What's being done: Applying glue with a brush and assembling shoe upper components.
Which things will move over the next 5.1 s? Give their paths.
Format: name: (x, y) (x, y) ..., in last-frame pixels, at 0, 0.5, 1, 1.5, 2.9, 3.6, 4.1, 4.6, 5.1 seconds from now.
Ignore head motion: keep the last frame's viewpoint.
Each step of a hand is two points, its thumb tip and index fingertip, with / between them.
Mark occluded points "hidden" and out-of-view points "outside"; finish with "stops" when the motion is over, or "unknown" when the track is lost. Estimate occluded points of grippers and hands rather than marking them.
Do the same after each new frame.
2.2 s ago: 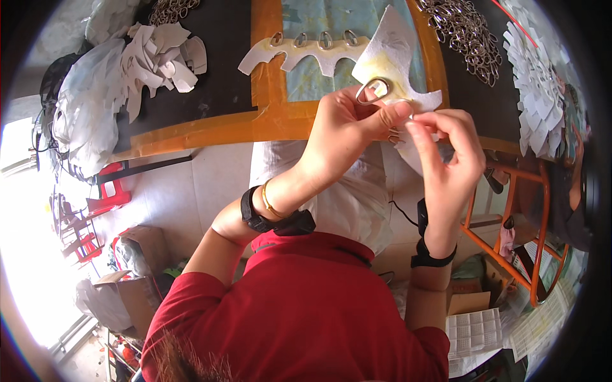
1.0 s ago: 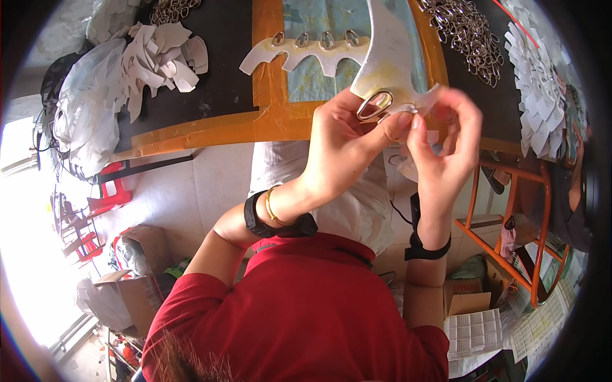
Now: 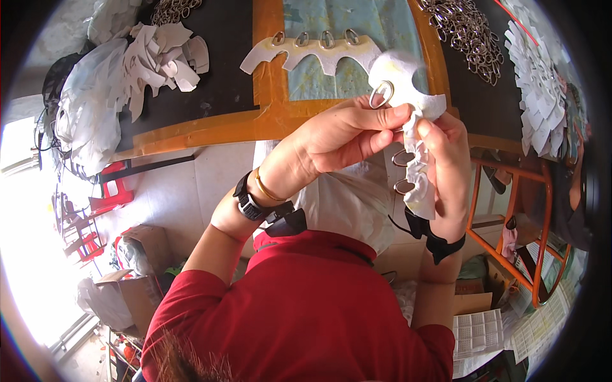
white shoe upper piece with metal rings: (413, 113) (403, 98) (413, 95) (412, 97) (425, 115) (427, 105) (431, 111) (436, 118) (417, 157)
left hand: (396, 105)/(409, 109) (404, 110)/(388, 97) (409, 123)/(398, 107) (406, 117)/(396, 111) (407, 134)/(399, 118) (403, 125)/(393, 106) (412, 131)/(403, 111) (410, 141)/(401, 117) (412, 141)/(423, 134)
right hand: (419, 123)/(405, 117) (435, 115)/(439, 102) (422, 116)/(430, 116) (417, 127)/(430, 123) (417, 131)/(427, 126) (421, 129)/(434, 122) (419, 130)/(432, 137) (420, 130)/(421, 123) (429, 139)/(413, 131)

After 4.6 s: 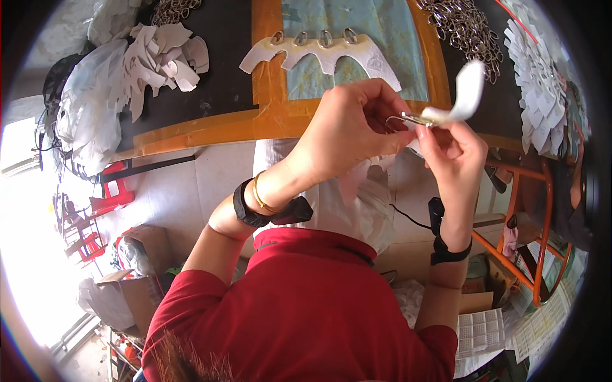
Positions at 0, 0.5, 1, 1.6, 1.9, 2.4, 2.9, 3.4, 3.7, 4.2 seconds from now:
white shoe upper piece with metal rings: (435, 117) (416, 156) (414, 135) (412, 142) (422, 110) (426, 113) (442, 131) (440, 124) (422, 140) (427, 144)
left hand: (409, 139)/(400, 115) (411, 139)/(422, 132) (411, 113)/(407, 110) (414, 115)/(417, 116) (412, 117)/(402, 108) (413, 125)/(408, 105) (402, 143)/(393, 126) (408, 148)/(400, 135) (406, 146)/(394, 127) (382, 79)/(408, 97)
right hand: (419, 129)/(421, 121) (428, 137)/(412, 130) (451, 113)/(426, 117) (433, 116)/(419, 109) (420, 128)/(414, 121) (416, 127)/(412, 114) (413, 132)/(417, 115) (415, 126)/(418, 118) (468, 110)/(448, 111) (470, 95)/(442, 99)

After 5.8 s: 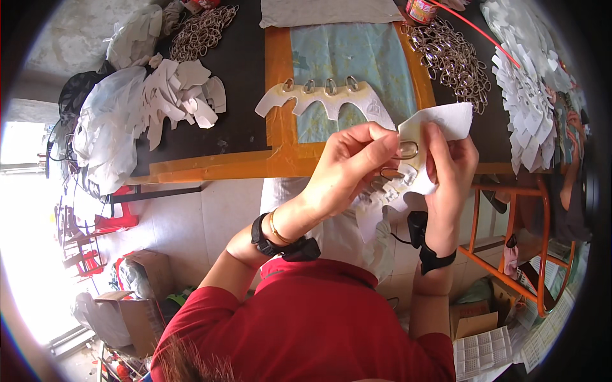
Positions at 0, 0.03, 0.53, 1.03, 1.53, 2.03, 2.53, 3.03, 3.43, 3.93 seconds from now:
white shoe upper piece with metal rings: (417, 167) (417, 167) (399, 112) (406, 115) (411, 122) (421, 129) (410, 136) (397, 180) (398, 180) (387, 157)
left hand: (382, 136)/(397, 141) (385, 136)/(398, 143) (376, 116)/(385, 122) (389, 133)/(387, 132) (404, 146)/(399, 131) (408, 144)/(404, 132) (402, 148)/(401, 133) (403, 155)/(401, 152) (406, 156)/(402, 150) (388, 139)/(387, 144)
right hand: (431, 126)/(431, 127) (432, 125)/(431, 126) (402, 138)/(410, 128) (405, 138)/(414, 132) (410, 146)/(417, 141) (409, 151)/(420, 143) (411, 149)/(419, 142) (412, 151)/(421, 151) (416, 153)/(422, 148) (440, 109)/(431, 96)

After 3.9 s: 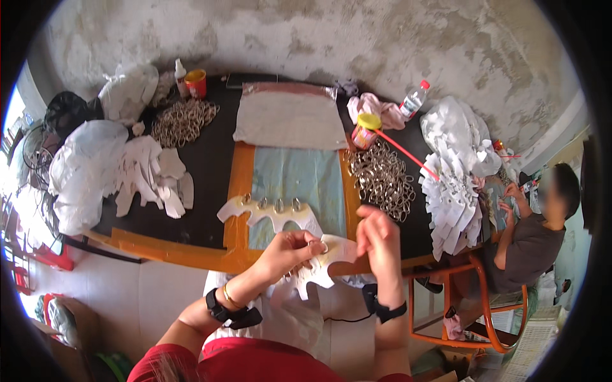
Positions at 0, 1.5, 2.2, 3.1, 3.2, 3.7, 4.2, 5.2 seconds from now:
white shoe upper piece with metal rings: (321, 260) (316, 262) (317, 280) (311, 287) (311, 286) (310, 287) (304, 286) (300, 289)
red-handled glue brush: (405, 153) (424, 156) (405, 268) (399, 276) (397, 275) (400, 286) (448, 269) (394, 298)
left hand: (323, 246)/(322, 250) (323, 243)/(319, 245) (324, 261)/(327, 255) (324, 269)/(330, 255) (324, 268)/(329, 254) (323, 267)/(329, 253) (319, 267)/(325, 255) (318, 271)/(324, 260)
right hand: (366, 222)/(361, 211) (426, 153)/(423, 150) (464, 294)/(444, 287) (450, 296)/(432, 291) (448, 297)/(430, 292) (439, 320)/(426, 307) (470, 320)/(463, 302) (416, 327)/(410, 324)

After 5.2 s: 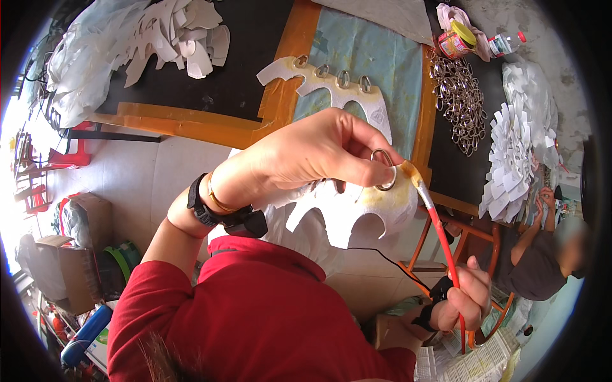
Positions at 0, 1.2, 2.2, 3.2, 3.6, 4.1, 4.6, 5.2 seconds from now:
white shoe upper piece with metal rings: (352, 201) (349, 174) (343, 178) (348, 192) (394, 177) (402, 167) (397, 175) (389, 172)
red-handled glue brush: (446, 248) (516, 88) (503, 90) stops
left hand: (384, 183)/(394, 169) (363, 145)/(362, 146) (358, 155)/(362, 149) (361, 173)/(363, 169) (386, 171)/(387, 158) (387, 168)/(390, 154) (387, 169)/(393, 157) (381, 170)/(384, 160)
right hand: (455, 297)/(452, 291) (517, 85)/(508, 80) (466, 29)/(462, 30) (493, 26)/(505, 16) (396, 177)/(415, 171) (403, 173)/(415, 164) (404, 172)/(415, 180) (398, 165)/(408, 167)

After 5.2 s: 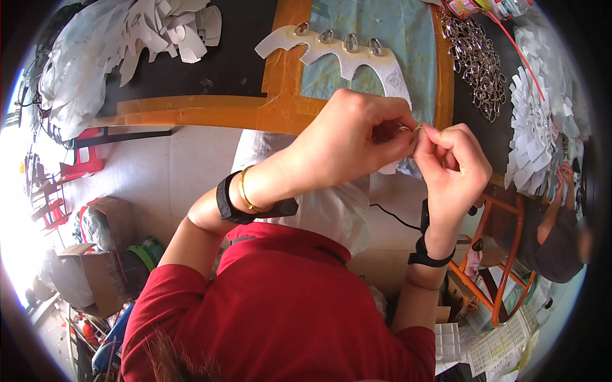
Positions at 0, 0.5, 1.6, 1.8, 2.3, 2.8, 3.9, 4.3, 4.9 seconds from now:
white shoe upper piece with metal rings: (413, 143) (415, 148) (422, 127) (423, 97) (416, 104) (414, 104) (412, 106) (409, 100) (406, 97)
left hand: (405, 141)/(406, 130) (413, 137)/(412, 128) (399, 102)/(389, 103) (402, 104)/(393, 107) (389, 125)/(373, 116) (398, 114)/(397, 106) (393, 118)/(382, 115) (399, 116)/(384, 112) (398, 97)/(387, 97)
right hand: (422, 135)/(434, 137) (432, 139)/(441, 122) (493, 154)/(519, 147) (412, 124)/(426, 116) (415, 122)/(424, 120) (414, 122)/(424, 124) (420, 126)/(416, 126) (415, 119)/(415, 117) (422, 110)/(418, 118)

